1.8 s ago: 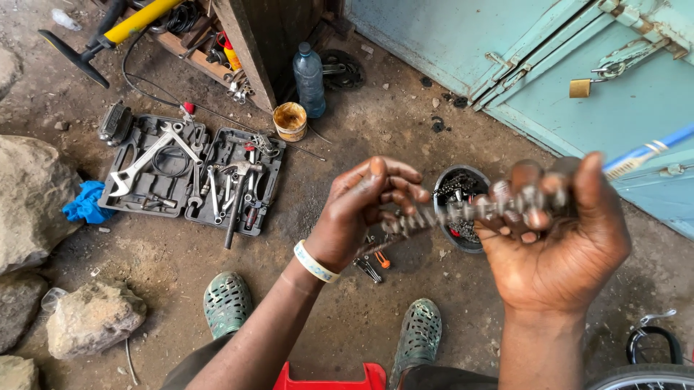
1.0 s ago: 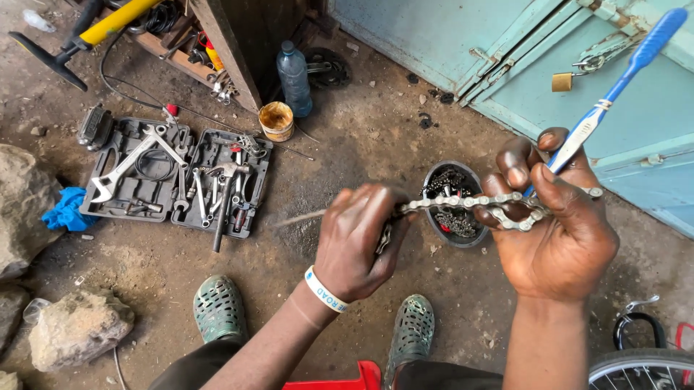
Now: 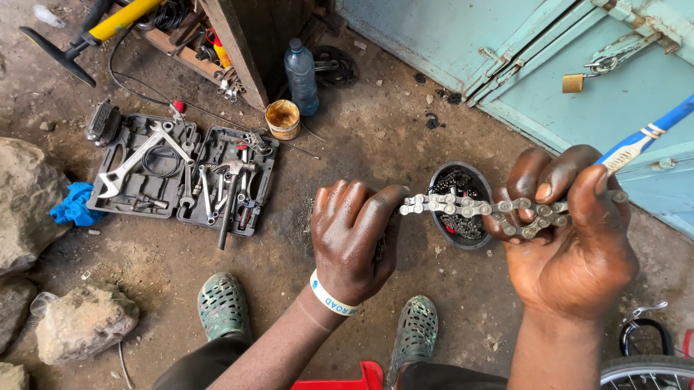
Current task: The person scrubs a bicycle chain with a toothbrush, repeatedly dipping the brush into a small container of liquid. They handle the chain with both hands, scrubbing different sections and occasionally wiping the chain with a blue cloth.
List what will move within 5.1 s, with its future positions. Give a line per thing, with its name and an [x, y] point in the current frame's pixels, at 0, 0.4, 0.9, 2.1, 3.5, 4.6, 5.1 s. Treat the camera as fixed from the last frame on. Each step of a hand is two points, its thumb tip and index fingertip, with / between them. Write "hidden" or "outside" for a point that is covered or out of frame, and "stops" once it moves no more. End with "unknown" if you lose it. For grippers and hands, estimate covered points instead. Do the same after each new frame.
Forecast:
blue and white toothbrush: [648, 133] [655, 145] [662, 151] [655, 143] [613, 136] outside [653, 145]
silver bicycle chain: [466, 206] [464, 208] [464, 211] [466, 212] [459, 208] [571, 198] [482, 202]
left hand: [393, 206]/[402, 193] [392, 205]/[400, 192] [389, 205]/[400, 192] [388, 207]/[397, 192] [380, 206]/[392, 188] [494, 203]/[492, 183] [421, 230]/[418, 224]
right hand: [590, 173]/[545, 201] [592, 182]/[547, 205] [597, 187]/[549, 209] [634, 186]/[546, 212] [600, 204]/[518, 200] outside/[655, 242] [580, 167]/[561, 209]

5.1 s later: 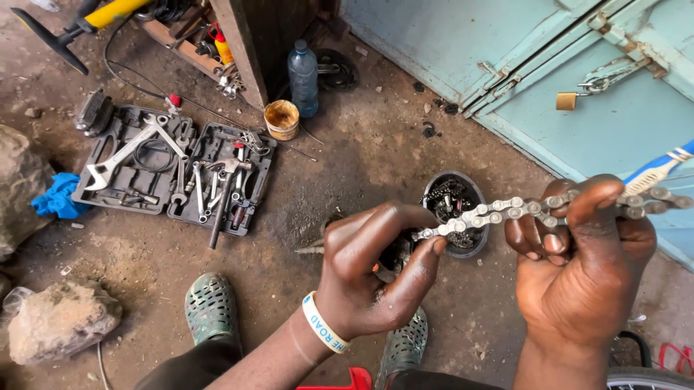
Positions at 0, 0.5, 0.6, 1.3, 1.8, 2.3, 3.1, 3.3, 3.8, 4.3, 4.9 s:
blue and white toothbrush: [667, 165] [614, 141] [610, 137] [567, 136] [526, 140] [556, 133] [579, 130] [588, 130] [649, 143] [616, 143] [647, 143]
silver bicycle chain: [499, 212] [475, 210] [472, 203] [461, 204] [442, 202] [445, 205] [450, 216] [452, 217] [481, 196] [475, 187] [488, 187]
left hand: [439, 238]/[435, 232] [427, 257]/[435, 228] [426, 245]/[433, 221] [408, 225]/[431, 217] [401, 207]/[422, 209] [407, 206]/[435, 223] [413, 210]/[446, 240] [415, 213]/[446, 239] [440, 240]/[426, 207] [404, 197]/[388, 178] [412, 203]/[414, 178]
right hand: [595, 183]/[572, 223] [598, 151]/[551, 194] [583, 151]/[543, 178] [511, 178]/[514, 191] [491, 174]/[502, 182] [508, 171]/[528, 165] [545, 185]/[548, 208] [549, 183]/[545, 189] [570, 165]/[559, 192] [557, 171]/[553, 196] [578, 169]/[575, 198]

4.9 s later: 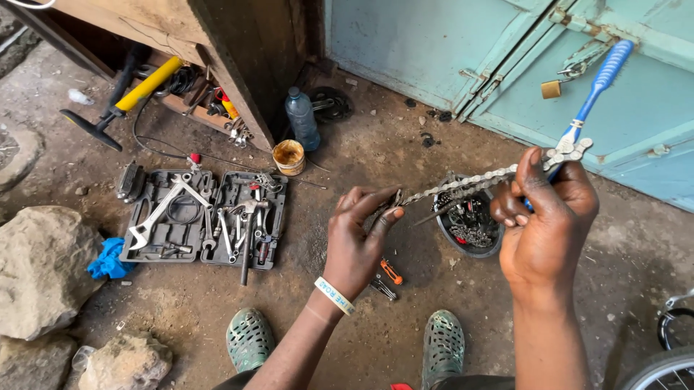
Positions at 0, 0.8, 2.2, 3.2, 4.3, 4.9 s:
blue and white toothbrush: [577, 125] [416, 168] [540, 128] [402, 196] [335, 207] [323, 213]
silver bicycle chain: [461, 184] [390, 193] [440, 185] [329, 178] hidden [324, 183]
left hand: [402, 210]/[400, 188] [367, 186]/[375, 178] [385, 197]/[387, 209] [329, 176]/[323, 168] [331, 209]/[332, 201] [278, 206]/[288, 198]
right hand: [528, 156]/[533, 181] [405, 205]/[418, 205] [512, 150]/[499, 166] [399, 208]/[396, 221] [353, 225]/[349, 220] [347, 222]/[348, 215]

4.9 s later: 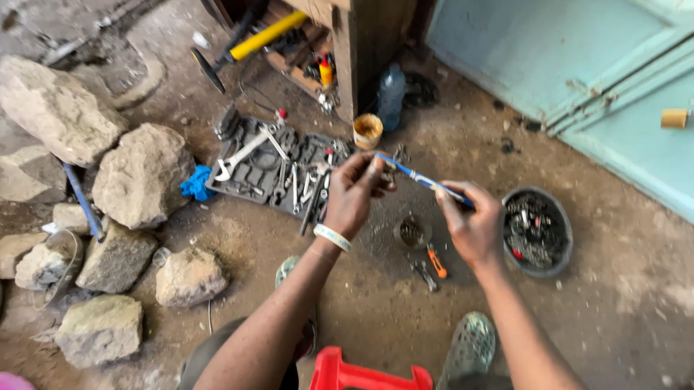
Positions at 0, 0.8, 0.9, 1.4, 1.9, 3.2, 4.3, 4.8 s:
blue and white toothbrush: [418, 178] [526, 220] [535, 220] [530, 200] [446, 229] [437, 198] [450, 204] [457, 183]
dark oily bicycle chain: [410, 233] hidden hidden hidden hidden hidden [453, 183] [438, 190]
small clear cup of cleaning liquid: [411, 232] [419, 234] [418, 230] [421, 230] [425, 229] [422, 199] [449, 186] [449, 186]
left hand: [380, 161]/[388, 157] [423, 243]/[415, 233] [424, 244]/[416, 237] [408, 241]/[404, 238] [430, 240]/[421, 243] [414, 217]/[416, 218] [452, 176]/[460, 175] [429, 197]/[435, 194]
right hand: [437, 191]/[439, 186] [517, 232]/[506, 239] [526, 230]/[512, 239] [522, 206]/[510, 217] [437, 245]/[443, 243] [434, 210]/[436, 211] [432, 206]/[436, 199] [444, 188]/[445, 184]

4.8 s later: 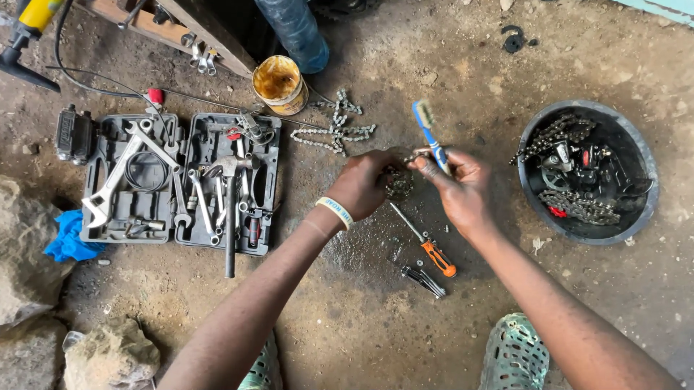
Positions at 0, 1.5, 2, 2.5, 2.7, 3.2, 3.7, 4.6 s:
blue and white toothbrush: [434, 144] [437, 166] [433, 169] [445, 168] [454, 160] [451, 163] [436, 177] [457, 166]
dark oily bicycle chain: [401, 169] [405, 180] [407, 173] [411, 163] [415, 176] hidden hidden [412, 189]
left hand: [394, 178]/[403, 170] [389, 174]/[395, 162] [408, 176]/[410, 173] [410, 167]/[411, 149] [412, 168]/[415, 158] [406, 192]/[403, 189] [404, 189]/[404, 192] [417, 158]/[431, 154]
right hand: [412, 160]/[414, 152] [427, 181]/[429, 176] [427, 182]/[430, 177] [437, 182]/[440, 176] [444, 177]/[449, 169] [441, 180]/[445, 172] [427, 190]/[427, 187] [446, 183]/[446, 179]

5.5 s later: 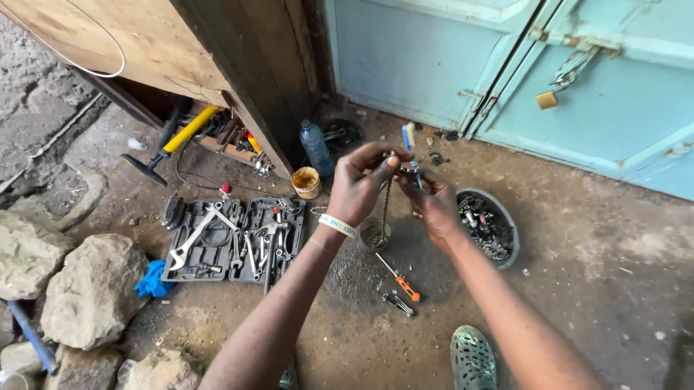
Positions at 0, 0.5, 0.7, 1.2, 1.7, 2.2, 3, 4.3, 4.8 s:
blue and white toothbrush: [413, 163] [405, 185] [407, 171] [424, 158] [401, 174] [429, 153] [416, 162] [424, 159] [400, 151]
dark oily bicycle chain: [388, 190] [380, 198] [375, 183] [393, 187] [382, 186] [397, 176] [366, 175] [374, 172] [360, 146]
left hand: [400, 158]/[408, 150] [369, 188]/[376, 180] [357, 180]/[363, 170] [384, 200]/[387, 193] [386, 188]/[389, 187] [379, 189]/[390, 182] [327, 160]/[329, 153] [334, 155]/[334, 159] [325, 143]/[332, 134]
right hand: [400, 176]/[402, 173] [388, 205]/[390, 198] [393, 187]/[393, 180] [403, 175]/[400, 170] [387, 189]/[390, 178] [417, 174]/[413, 171] [403, 187]/[404, 176] [405, 177]/[407, 182] [384, 174]/[385, 159]

